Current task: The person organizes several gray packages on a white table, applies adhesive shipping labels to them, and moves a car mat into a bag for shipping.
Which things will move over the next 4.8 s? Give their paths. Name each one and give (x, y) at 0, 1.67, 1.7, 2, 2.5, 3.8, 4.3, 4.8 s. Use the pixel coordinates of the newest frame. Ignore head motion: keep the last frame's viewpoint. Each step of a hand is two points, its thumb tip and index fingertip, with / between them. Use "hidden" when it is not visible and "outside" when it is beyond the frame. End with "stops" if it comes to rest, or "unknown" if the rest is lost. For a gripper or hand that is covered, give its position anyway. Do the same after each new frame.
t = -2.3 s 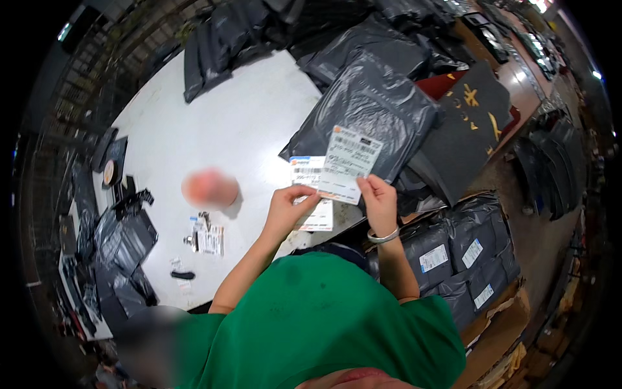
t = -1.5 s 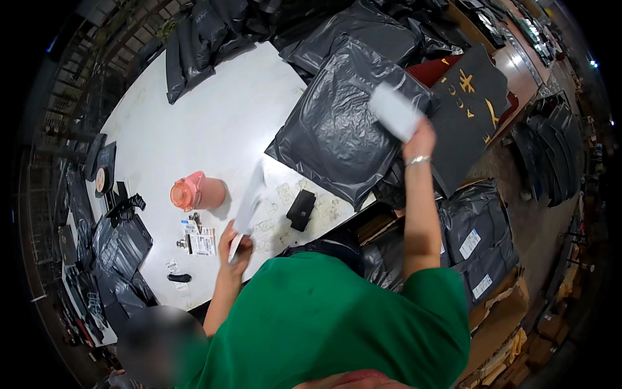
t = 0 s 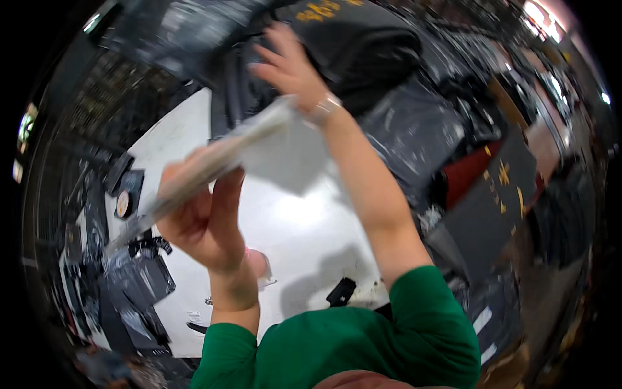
gray plastic package: (413, 131) (413, 131) (413, 131) (413, 131) (413, 131) (381, 192) (194, 50) hidden
stack of shipping labels: (199, 175) (350, 290) (344, 288) (349, 301) (351, 301) (340, 189) (151, 232) (325, 91)
white shipping label with orange logo: hidden (365, 290) (365, 287) (383, 275) (379, 274) (383, 219) (233, 24) hidden
left hand: (235, 168)/(216, 165) (342, 296)/(335, 270) (340, 295)/(339, 272) (355, 309)/(355, 302) (359, 305)/(359, 304) (336, 190)/(333, 184) (170, 219)/(161, 205) (323, 91)/(325, 86)
right hand: (259, 66)/(267, 35) (380, 294)/(378, 298) (381, 293)/(379, 297) (393, 288)/(386, 287) (377, 299)/(383, 288) (380, 267)/(388, 256) (275, 127)/(273, 79) (359, 94)/(357, 93)

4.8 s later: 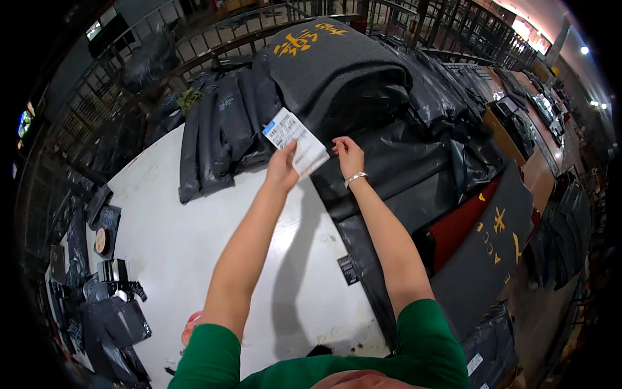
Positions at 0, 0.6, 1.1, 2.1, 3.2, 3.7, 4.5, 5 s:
gray plastic package: hidden (345, 95) (343, 90) (376, 229) (345, 293) stops
gray plastic package: hidden hidden hidden (295, 219) (242, 364) stops
folded gray mat with gold characters: (326, 60) (346, 41) (345, 43) (344, 105) stops
stack of shipping labels: (296, 142) (282, 33) (278, 39) (292, 142) (302, 383) (287, 378) outside (278, 388)
white shipping label with blue header: hidden hidden hidden hidden (315, 362) (331, 356) (324, 357) (278, 361)
left hand: (294, 142)/(297, 135) (277, 26)/(281, 26) (277, 34)/(279, 36) (295, 144)/(295, 141) outside/(294, 368) (287, 384)/(291, 370) outside (283, 388)/(280, 388)
right hand: (337, 143)/(335, 141) (323, 112)/(314, 94) (310, 91)/(318, 93) (313, 334)/(319, 332) (328, 383)/(326, 380) (339, 385)/(331, 382) outside/(328, 387) (292, 382)/(289, 378)

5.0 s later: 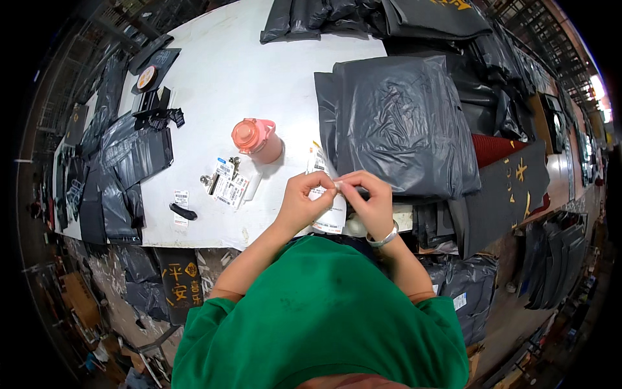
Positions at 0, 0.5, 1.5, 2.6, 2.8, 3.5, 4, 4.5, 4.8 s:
gray plastic package: (403, 126) (403, 126) (418, 160) (411, 357) (411, 357) (411, 357) (411, 357) (411, 357) hidden
stack of shipping labels: (327, 194) (203, 246) (313, 155) (378, 245) (378, 238) (347, 228) (345, 225) (350, 242) (255, 227)
white shipping label with blue header: (332, 170) (435, 90) (387, 128) (408, 368) (408, 368) (408, 368) (408, 368) hidden hidden
white shipping label with yellow logo: hidden hidden hidden (378, 243) (383, 236) (394, 213) (391, 201) (369, 200) (414, 189)
left hand: (333, 194)/(329, 194) (195, 264)/(197, 263) (314, 156)/(317, 146) (374, 250)/(381, 236) (379, 243)/(384, 223) (350, 227)/(352, 223) (349, 221)/(351, 217) (362, 231)/(357, 230) (257, 206)/(263, 205)
right hand: (346, 188)/(344, 183) (428, 115)/(430, 115) (400, 145)/(401, 151) (405, 304)/(409, 299) (380, 256)/(383, 258) (393, 233)/(385, 225) (392, 221)/(384, 214) (373, 227)/(376, 216) (436, 200)/(426, 196)

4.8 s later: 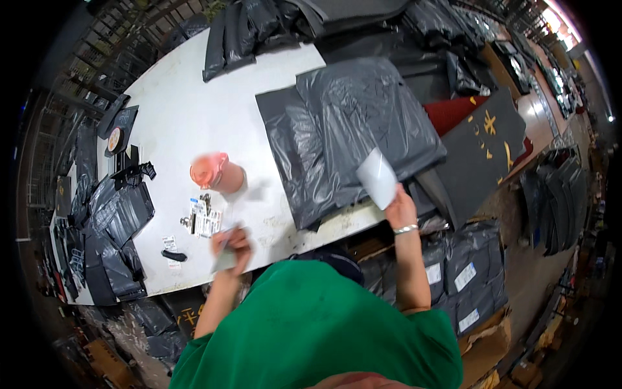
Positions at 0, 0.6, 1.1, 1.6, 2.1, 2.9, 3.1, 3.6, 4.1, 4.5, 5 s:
gray plastic package: (371, 122) (371, 122) (371, 122) (371, 122) (372, 139) (406, 155) (340, 48) hidden hidden hidden hidden
stack of shipping labels: (227, 253) (247, 252) (250, 242) (250, 241) (300, 185) (339, 233) (241, 177) (75, 229) (191, 221) hidden hidden
white shipping label with yellow logo: (377, 178) (407, 117) (364, 119) (364, 120) (368, 129) hidden hidden hidden hidden hidden hidden
white shipping label with yellow logo: hidden hidden hidden hidden hidden hidden hidden (72, 228) (196, 191) (270, 180) (284, 191)
white shipping label with orange logo: hidden hidden hidden hidden hidden hidden hidden hidden hidden (247, 237) (287, 237)
left hand: (224, 234)/(229, 231) (245, 250)/(249, 249) (249, 238)/(253, 237) (246, 238)/(251, 235) (298, 170)/(299, 182) (368, 203)/(347, 209) (244, 128)/(235, 139) (84, 241)/(77, 229) (199, 227)/(169, 200) (249, 233)/(250, 225) (290, 226)/(288, 227)
right hand: (402, 182)/(391, 181) (436, 136)/(420, 126) (377, 142)/(374, 129) (384, 178)/(395, 156) (409, 180)/(404, 194) (389, 204)/(378, 199) (310, 101)/(291, 100) (70, 220)/(57, 225) (221, 213)/(227, 212) (281, 201)/(280, 200) (300, 216)/(301, 206)

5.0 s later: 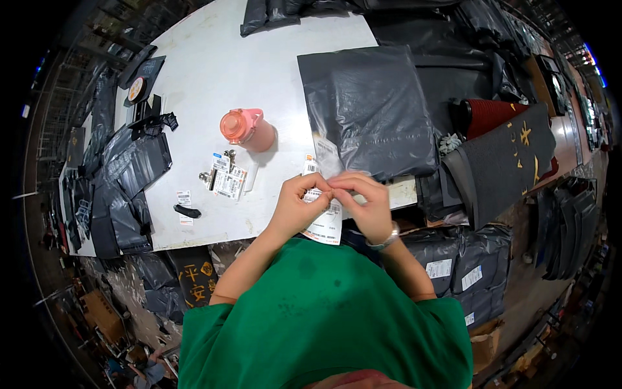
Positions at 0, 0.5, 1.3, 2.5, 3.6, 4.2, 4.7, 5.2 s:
white shipping label with yellow logo: (328, 158) (310, 173) (403, 110) (381, 138) hidden hidden hidden hidden
white shipping label with orange logo: (323, 206) (318, 211) (222, 238) (341, 107) (110, 159) (244, 123) (338, 97) (371, 89)
left hand: (327, 195)/(325, 196) (322, 200)/(320, 202) (216, 221)/(221, 222) (339, 99)/(340, 98) (104, 164)/(103, 156) (238, 150)/(237, 134) (313, 153)/(315, 149) (343, 134)/(345, 133)
right hand: (341, 187)/(343, 176) (335, 186)/(329, 185) (420, 124)/(413, 121) (422, 158)/(438, 159) (75, 147)/(65, 162) (276, 165)/(265, 164) (356, 143)/(341, 135) (383, 131)/(372, 120)

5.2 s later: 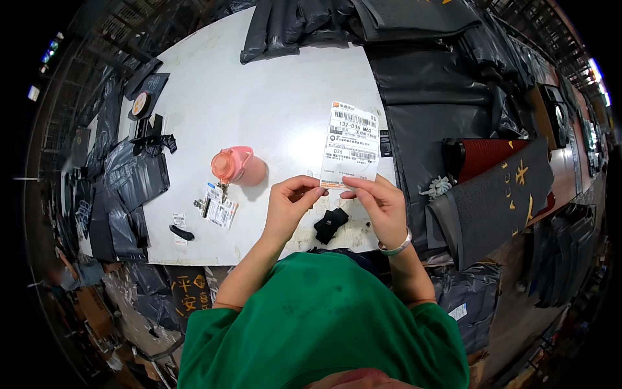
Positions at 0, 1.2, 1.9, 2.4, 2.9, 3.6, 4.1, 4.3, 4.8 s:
gray plastic package: hidden hidden hidden (386, 29) (397, 53) (371, 151) (335, 180) (333, 174) (333, 174)
folded gray mat with gold characters: (416, 17) (416, 17) (416, 17) outside (423, 1) (403, 4) stops
white shipping label with orange logo: (351, 146) (428, 140) (428, 75) (457, 6) (432, 2) (487, 135) (410, 262) (352, 252) (251, 247)
left hand: (320, 191)/(323, 188) (193, 259)/(196, 261) (332, 98)/(333, 99) (381, 27)/(374, 37) (399, 76)/(385, 86) (330, 179)/(330, 198) (282, 244)/(279, 252) (287, 249)/(288, 229) (245, 254)/(247, 254)
right hand: (359, 191)/(348, 180) (414, 159)/(407, 153) (415, 57)/(398, 47) outside outside (471, 106)/(455, 100) (432, 245)/(424, 234) (365, 234)/(368, 223) (278, 252)/(268, 244)

